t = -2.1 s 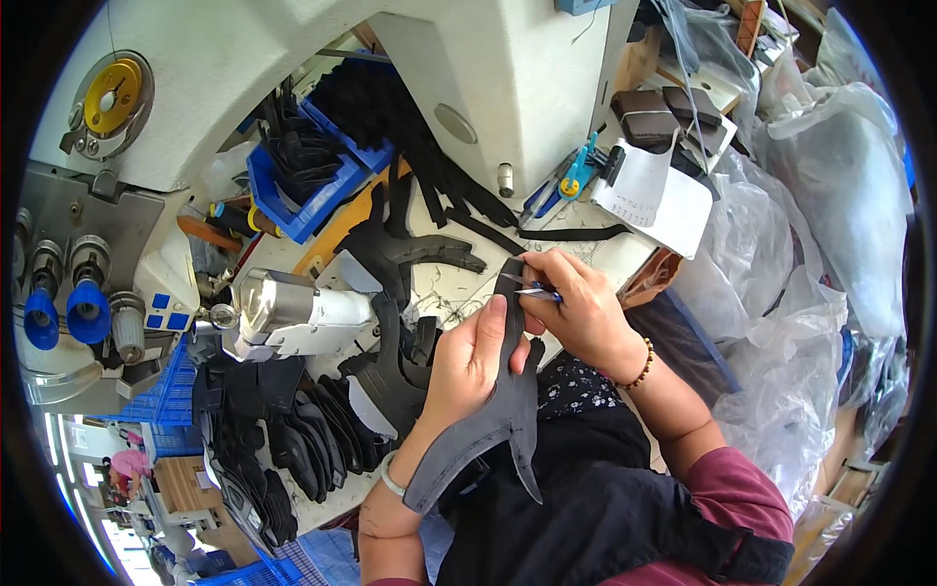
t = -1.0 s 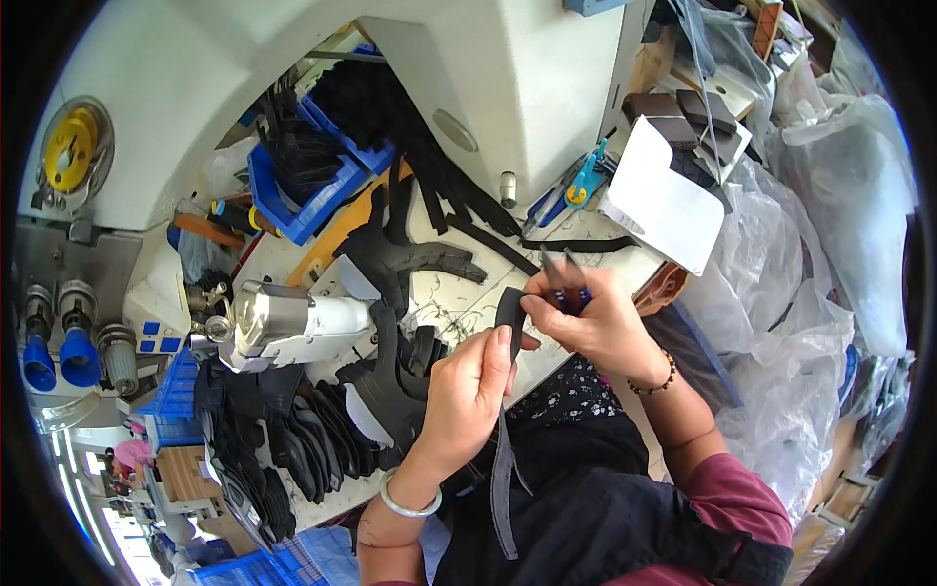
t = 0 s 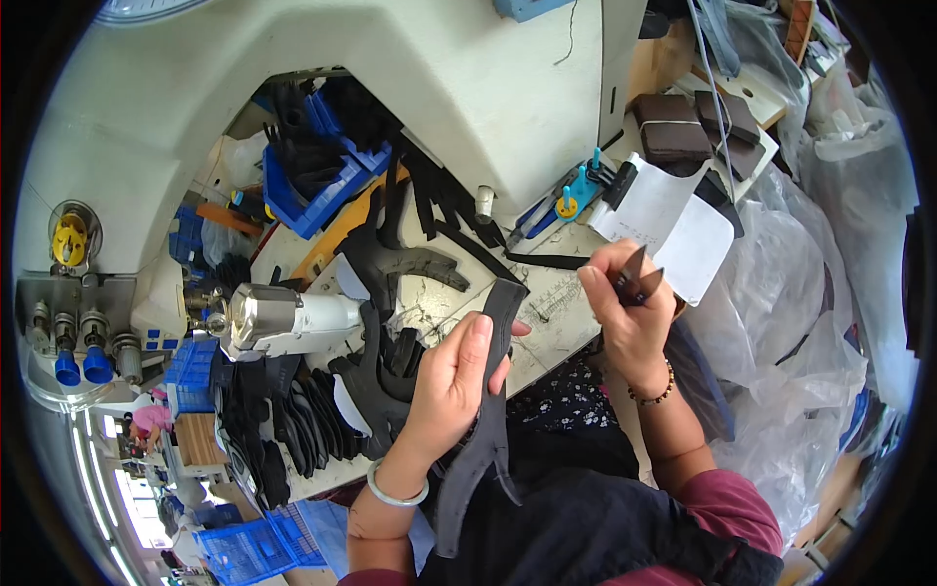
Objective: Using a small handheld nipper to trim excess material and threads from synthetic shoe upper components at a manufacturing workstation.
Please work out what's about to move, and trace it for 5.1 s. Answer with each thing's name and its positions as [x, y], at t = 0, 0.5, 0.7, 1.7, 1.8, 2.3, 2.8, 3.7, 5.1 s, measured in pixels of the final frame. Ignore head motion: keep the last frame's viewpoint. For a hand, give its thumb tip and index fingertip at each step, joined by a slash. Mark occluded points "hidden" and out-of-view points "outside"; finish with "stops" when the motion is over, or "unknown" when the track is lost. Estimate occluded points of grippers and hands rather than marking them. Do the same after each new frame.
small thread nipper with blue handles: [634, 283] [590, 292] [549, 370] [436, 457] [426, 455] [446, 387] [410, 261] [476, 233] [453, 393]
black branched shoe upper piece: [489, 418] [467, 399] [446, 398] [407, 374] [406, 370] [402, 414] [385, 420] [430, 437] [430, 437]
black branched shoe upper piece with gray patch: [375, 259] [375, 259] [375, 259] [375, 259] [375, 259] [375, 259] [367, 263] [357, 266] [359, 327]
left hand: [480, 318]/[519, 331] [418, 298]/[479, 306] [385, 307]/[451, 299] [332, 311]/[375, 280] [324, 313]/[370, 280] [310, 339]/[367, 322] [349, 370]/[337, 366] [346, 358]/[352, 337] [352, 352]/[371, 335]
right hand: [573, 282]/[589, 274] [530, 309]/[539, 305] [492, 377]/[494, 347] [415, 442]/[398, 426] [423, 438]/[396, 427] [441, 369]/[407, 353] [424, 267]/[427, 245] [426, 262]/[439, 250] [430, 387]/[413, 381]

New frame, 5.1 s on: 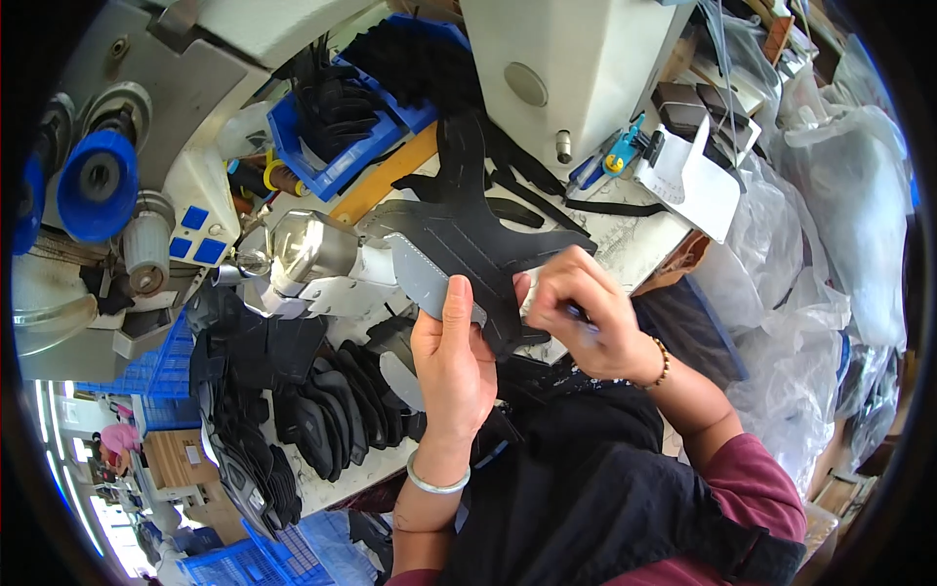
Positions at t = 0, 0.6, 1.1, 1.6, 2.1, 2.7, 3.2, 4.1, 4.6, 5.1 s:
small thread nipper with blue handles: [574, 312] [568, 327] [561, 330] [568, 353] [588, 346] [605, 302] [628, 242] [686, 233] [660, 245] [661, 254]
black branched shoe upper piece with gray patch: [466, 249] [456, 244] [461, 237] [455, 228] [446, 229] [450, 235] [456, 240] [449, 243] [466, 243] [455, 247]
left hand: [453, 281]/[473, 261] [442, 279]/[467, 251] [450, 277]/[480, 245] [445, 262]/[479, 231] [438, 260]/[471, 227] [436, 267]/[460, 233] [439, 276]/[469, 241] [424, 278]/[460, 244] [431, 280]/[464, 244] [433, 280]/[465, 247]
right hand: [538, 316]/[535, 302] [534, 324]/[530, 304] [527, 323]/[524, 299] [537, 323]/[537, 308] [542, 332]/[548, 320] [547, 293]/[560, 272] [604, 221]/[617, 204] [625, 218]/[644, 201] [603, 237]/[604, 220] [607, 244]/[621, 220]

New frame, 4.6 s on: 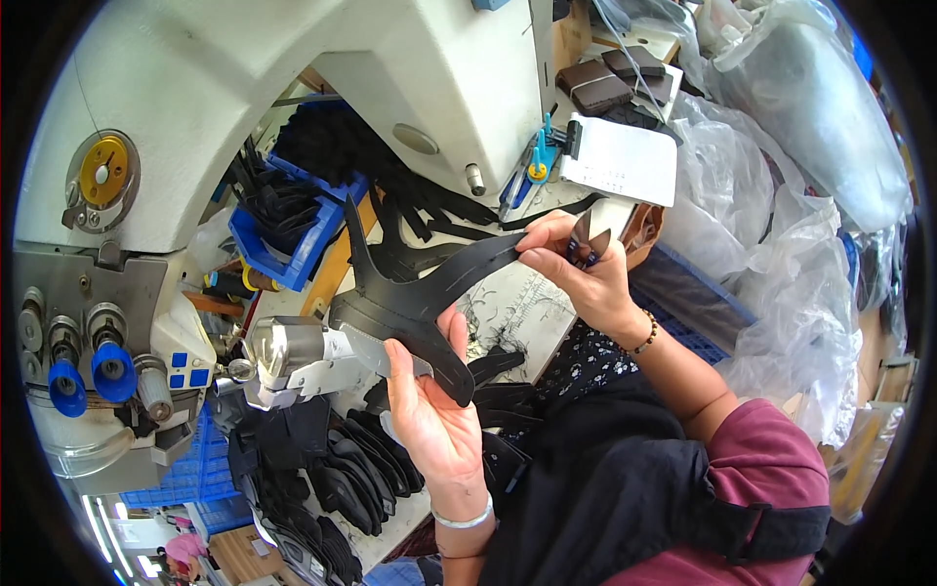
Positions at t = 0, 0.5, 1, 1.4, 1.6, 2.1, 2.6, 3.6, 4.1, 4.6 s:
small thread nipper with blue handles: [586, 245] [593, 251] [623, 213] [588, 262] [599, 244] [548, 286] [574, 261] [525, 350] [541, 292] [539, 266]
black branched shoe upper piece with gray patch: [398, 311] [401, 312] [412, 309] [414, 309] [415, 312] [408, 317] [407, 315] [417, 347] [431, 343] [469, 359]
left hand: [383, 349]/[406, 307] [386, 347]/[409, 308] [397, 346]/[416, 308] [403, 345]/[421, 305] [400, 345]/[421, 306] [395, 349]/[424, 317] [392, 355]/[418, 318] [478, 331]/[483, 326] [485, 337]/[493, 334] [418, 394]/[443, 351]
right hand: [525, 259]/[522, 242] [534, 263]/[541, 235] [581, 217]/[574, 227] [532, 273]/[538, 247] [555, 236]/[568, 227] [519, 288]/[518, 259] [526, 275]/[523, 221] [528, 326]/[503, 306] [516, 317]/[499, 295] [506, 311]/[510, 307]

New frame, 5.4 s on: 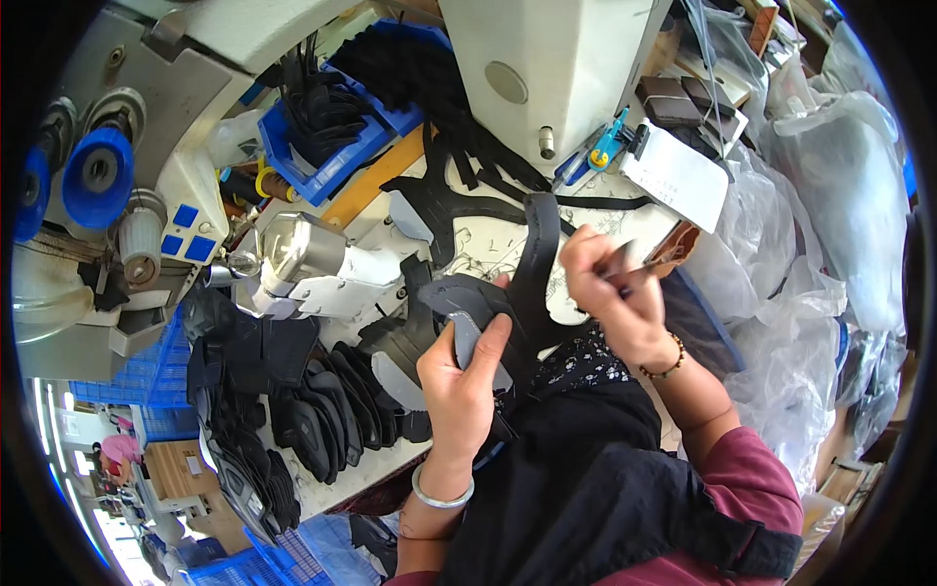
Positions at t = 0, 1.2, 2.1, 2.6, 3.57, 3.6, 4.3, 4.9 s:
small thread nipper with blue handles: [624, 274] [587, 272] [534, 319] [596, 210] [653, 224] [632, 243] [580, 237] [609, 205]
black branched shoe upper piece with gray patch: [502, 315] [502, 305] [489, 310] [498, 313] [503, 316] [502, 316] [507, 319] [514, 344]
left hand: [507, 324]/[498, 294] [509, 320]/[505, 291] [515, 324]/[480, 263] [466, 294]/[358, 266] [512, 282]/[494, 250] [512, 283]/[494, 252] [521, 294]/[505, 246] [531, 298]/[521, 258]
right hand: [570, 283]/[571, 277] [539, 283]/[543, 255] [490, 306]/[479, 276] [548, 234]/[543, 207] [569, 254]/[577, 249] [564, 257]/[577, 253] [529, 247]/[536, 220] [569, 185]/[577, 178]

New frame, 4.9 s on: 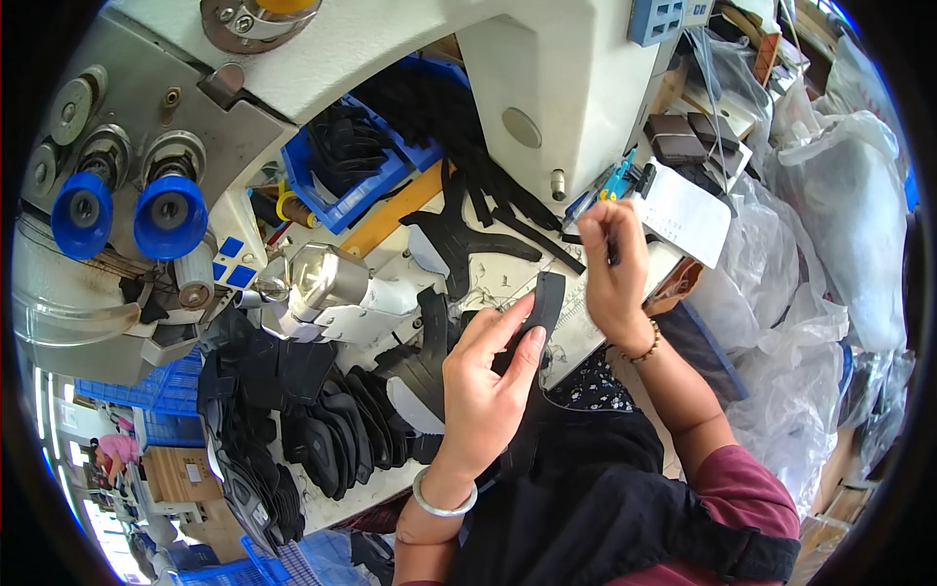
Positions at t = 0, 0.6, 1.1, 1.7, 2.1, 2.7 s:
small thread nipper with blue handles: [612, 246] [584, 269] [601, 265] [481, 239] [525, 210] [549, 293]
black branched shoe upper piece with gray patch: [521, 374] [496, 391] [507, 401] [473, 388] [487, 403] [487, 403]
black branched shoe upper piece with gray patch: [449, 234] [449, 234] [449, 234] [443, 235] [431, 205] [461, 276]
left hand: [538, 332]/[530, 295] [499, 300]/[523, 322] [515, 311]/[528, 323] [438, 336]/[426, 317] [443, 326]/[427, 314] [465, 300]/[482, 318]
right hand: [576, 227]/[583, 221] [529, 298]/[525, 289] [559, 259]/[566, 252] [498, 251]/[496, 225] [502, 230]/[506, 220] [528, 299]/[524, 276]

